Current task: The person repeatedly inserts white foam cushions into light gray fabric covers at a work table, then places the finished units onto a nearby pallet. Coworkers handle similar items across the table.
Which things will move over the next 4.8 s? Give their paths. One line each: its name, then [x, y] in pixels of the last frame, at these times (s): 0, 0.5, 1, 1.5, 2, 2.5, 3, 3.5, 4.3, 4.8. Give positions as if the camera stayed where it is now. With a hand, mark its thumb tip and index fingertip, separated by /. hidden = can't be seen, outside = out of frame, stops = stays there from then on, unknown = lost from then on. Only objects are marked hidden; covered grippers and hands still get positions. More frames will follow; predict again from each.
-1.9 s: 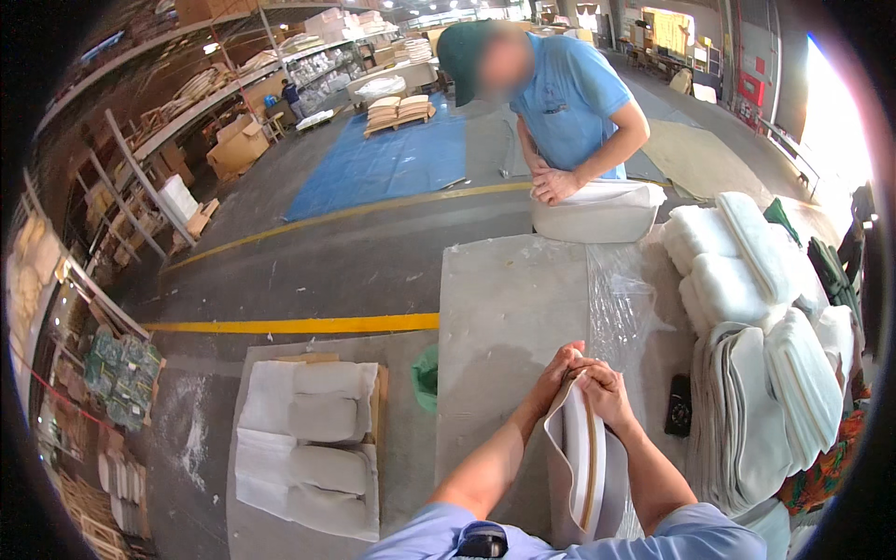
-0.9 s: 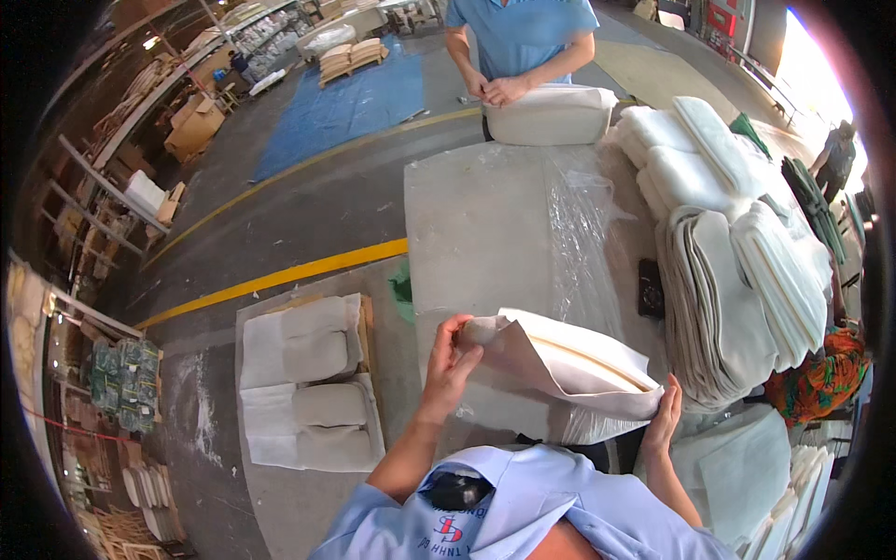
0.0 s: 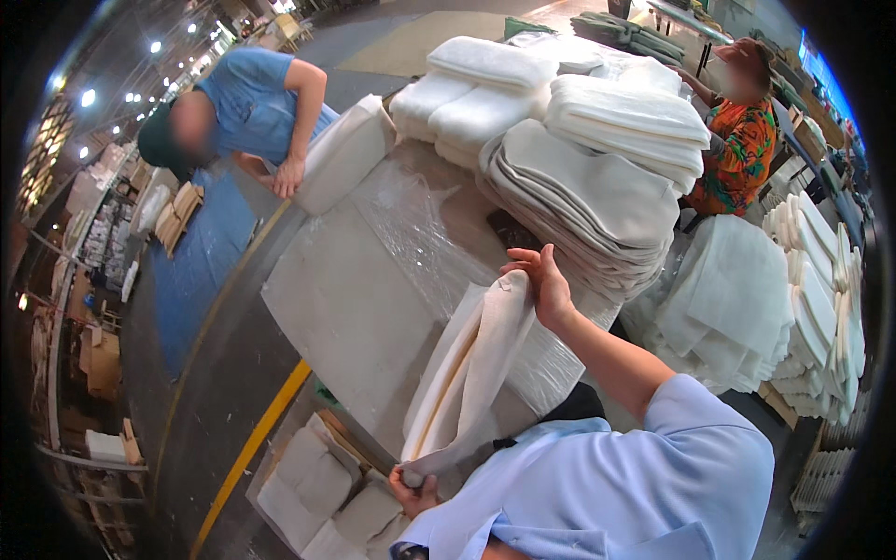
cushion in light gray fabric cover: [469, 375] [499, 332] [501, 330] [504, 330] [501, 336] [495, 334] [500, 342] [499, 328] [467, 379] [500, 406]
left hand: [431, 474]/[397, 461] [487, 408]/[458, 371] [475, 246]/[461, 220] [477, 230]/[478, 227] [475, 243]/[475, 242] [469, 244]/[469, 241] [471, 245]/[471, 241] [461, 393]/[465, 400] [372, 437]/[390, 433] [426, 426]/[427, 427]
right hand: [551, 239]/[509, 251] [481, 211]/[479, 203] [500, 233]/[494, 231] [483, 249]/[490, 253] [488, 281]/[500, 280] [483, 241]/[498, 260] [465, 227]/[459, 231] [493, 226]/[487, 227] [532, 287]/[518, 305] [499, 343]/[497, 331]

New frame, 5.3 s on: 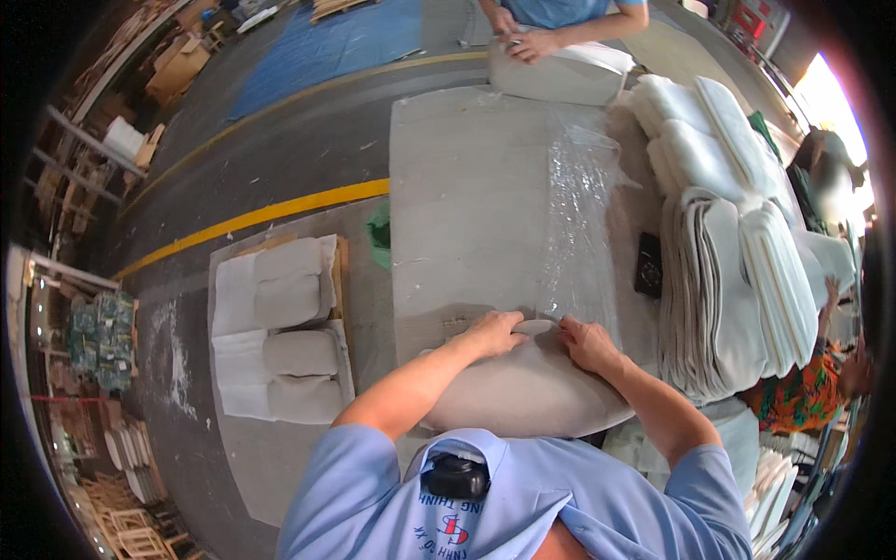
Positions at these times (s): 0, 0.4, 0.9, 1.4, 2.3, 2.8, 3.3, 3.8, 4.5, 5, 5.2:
cushion in light gray fabric cover: [529, 385] [522, 380] [518, 382] [529, 387] [520, 369] [590, 255] [529, 366] [534, 376] [515, 374] [514, 373] [517, 356]
left hand: [529, 338]/[517, 328] [506, 325]/[490, 326] [495, 316]/[485, 311] [450, 390]/[424, 354] [425, 339]/[438, 344] [503, 278]/[487, 260] [509, 324]/[499, 328] [515, 330]/[512, 320] [496, 318]/[485, 325] [429, 370]/[448, 375] [405, 337]/[444, 344]
right hand: [560, 336]/[563, 329] [550, 321]/[552, 319] [548, 315]/[553, 305] [577, 375]/[606, 334] [551, 428]/[534, 374] [612, 308]/[622, 281] [560, 432]/[549, 422] [566, 336]/[562, 321] [565, 305]/[569, 312] [636, 355]/[624, 359] [665, 327]/[634, 336]

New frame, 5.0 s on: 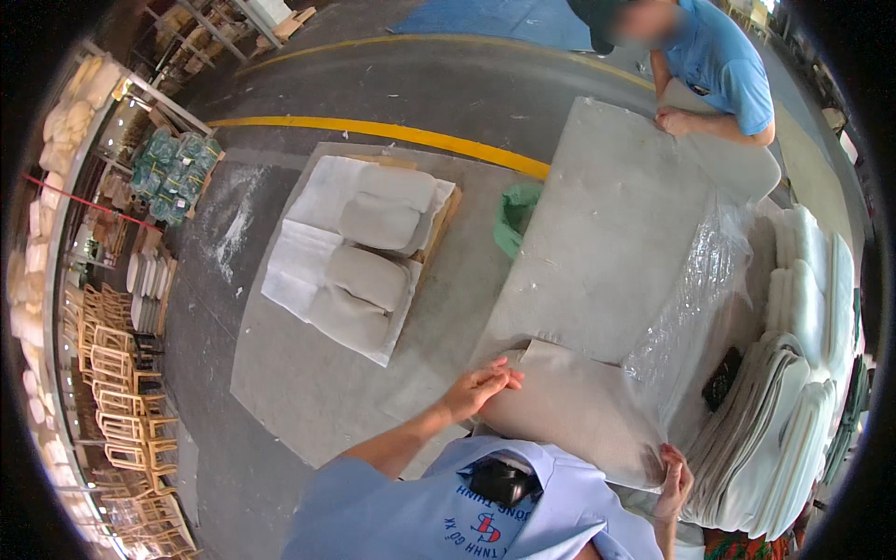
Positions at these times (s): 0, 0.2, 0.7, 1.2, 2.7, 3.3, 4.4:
cushion in light gray fabric cover: [577, 413] [589, 399] [595, 395] [594, 360] [600, 429] [573, 442] [360, 409]
left hand: [509, 371]/[519, 383] [504, 330]/[533, 354] [489, 315]/[526, 341] [498, 283]/[517, 288] [496, 420]/[509, 382] [484, 460]/[494, 448] [333, 465]/[334, 449]
right hand: [676, 453]/[663, 450] [710, 443]/[682, 435] [714, 434]/[678, 422] [704, 418]/[682, 392] [708, 424]/[698, 401] [659, 452]/[654, 433] [371, 417]/[376, 412]

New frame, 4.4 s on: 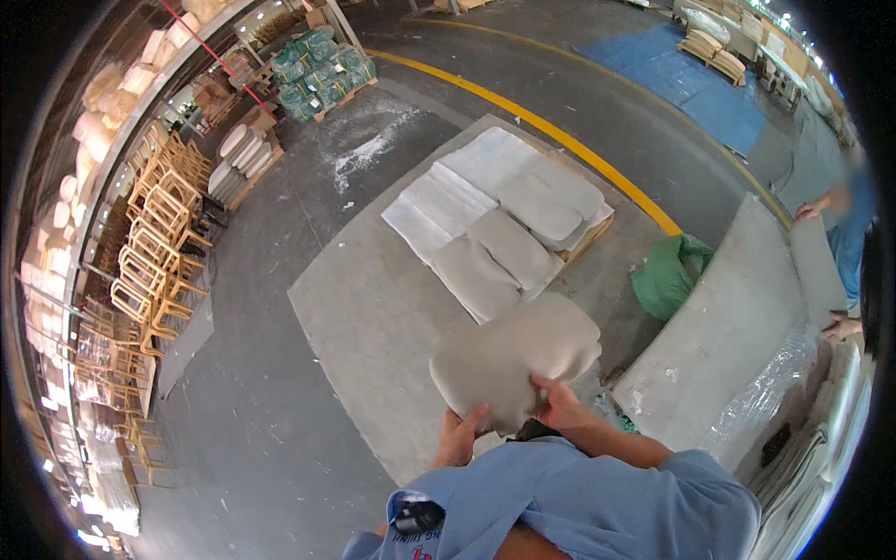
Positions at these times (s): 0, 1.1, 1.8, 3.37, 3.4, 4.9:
cushion in light gray fabric cover: [512, 358] [475, 246] [484, 246] stops
left hand: [487, 402]/[476, 388] [435, 381]/[436, 393] [423, 379]/[427, 388] [455, 276]/[449, 281] [456, 281]/[449, 285] [627, 486]/[628, 481]
right hand: [539, 367]/[530, 367] [480, 256]/[491, 255] [493, 299]/[503, 294] [470, 371]/[476, 370] [467, 370]/[475, 370] outside

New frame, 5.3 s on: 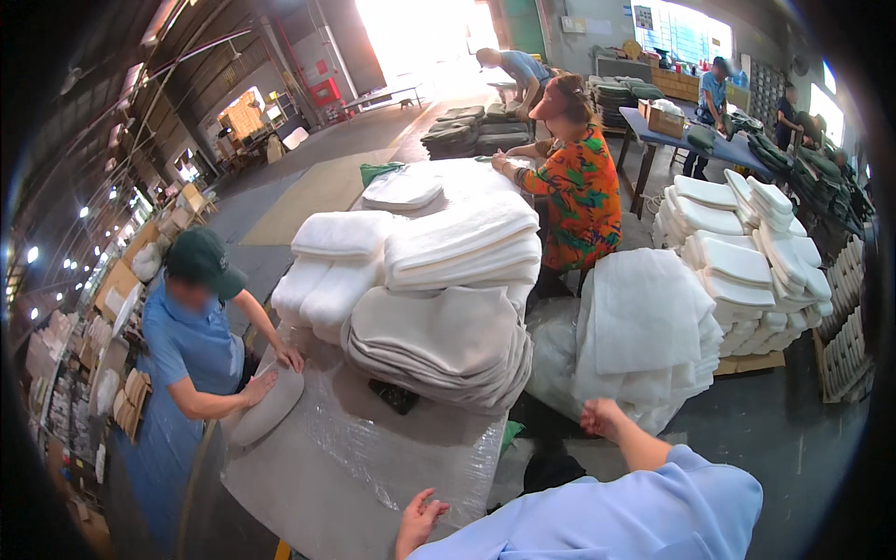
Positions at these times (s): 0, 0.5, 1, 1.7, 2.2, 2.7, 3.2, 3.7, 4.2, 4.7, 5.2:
white foam cushion: [462, 231] [449, 238] [440, 233] [398, 321] [374, 505] [398, 513] stops
left hand: [436, 504]/[431, 493] [441, 469]/[441, 465] [434, 453]/[432, 453] [319, 430]/[331, 404] outside outside [414, 542]/[408, 534] [420, 541]/[414, 536] [469, 506]/[452, 477] [472, 499]/[460, 481] [358, 558]/outside
right hand: [577, 403]/[576, 405] [529, 223]/[529, 225] [502, 205]/[500, 207] [517, 265]/[499, 265] [447, 430]/[431, 428] [481, 462]/[475, 452] [445, 506]/[436, 503] [457, 500]/[445, 501] [476, 471]/[468, 469] [488, 473]/[482, 475] [374, 475]/[371, 475]

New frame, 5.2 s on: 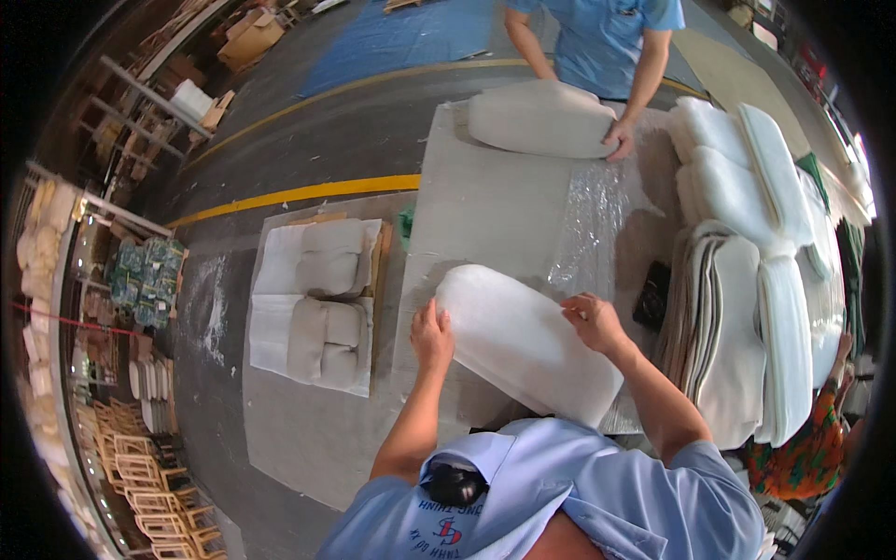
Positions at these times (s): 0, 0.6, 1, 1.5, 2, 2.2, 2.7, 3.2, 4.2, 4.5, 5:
white foam cushion: [526, 344] [525, 347] [520, 343] [517, 343] [478, 265] [497, 279] [450, 288] [445, 315] [417, 333] stops
left hand: [447, 311]/[436, 301] [430, 315]/[437, 318] [434, 296]/[431, 301] [416, 322]/[435, 319] [360, 190]/[387, 197] [401, 191]/[415, 194] [404, 218]/[390, 185] [508, 390]/[364, 305] [443, 377]/[326, 327] [443, 389]/[336, 324] [367, 345]/[319, 313]
right hand: [565, 313]/[563, 306] [452, 285]/[462, 288] [454, 285]/[467, 289] [472, 275]/[478, 274] [522, 272]/[546, 219] [528, 292]/[557, 252] [468, 387]/[499, 302] [425, 320]/[448, 327] [372, 395]/[401, 368] [387, 374]/[404, 368] [385, 349]/[405, 354]

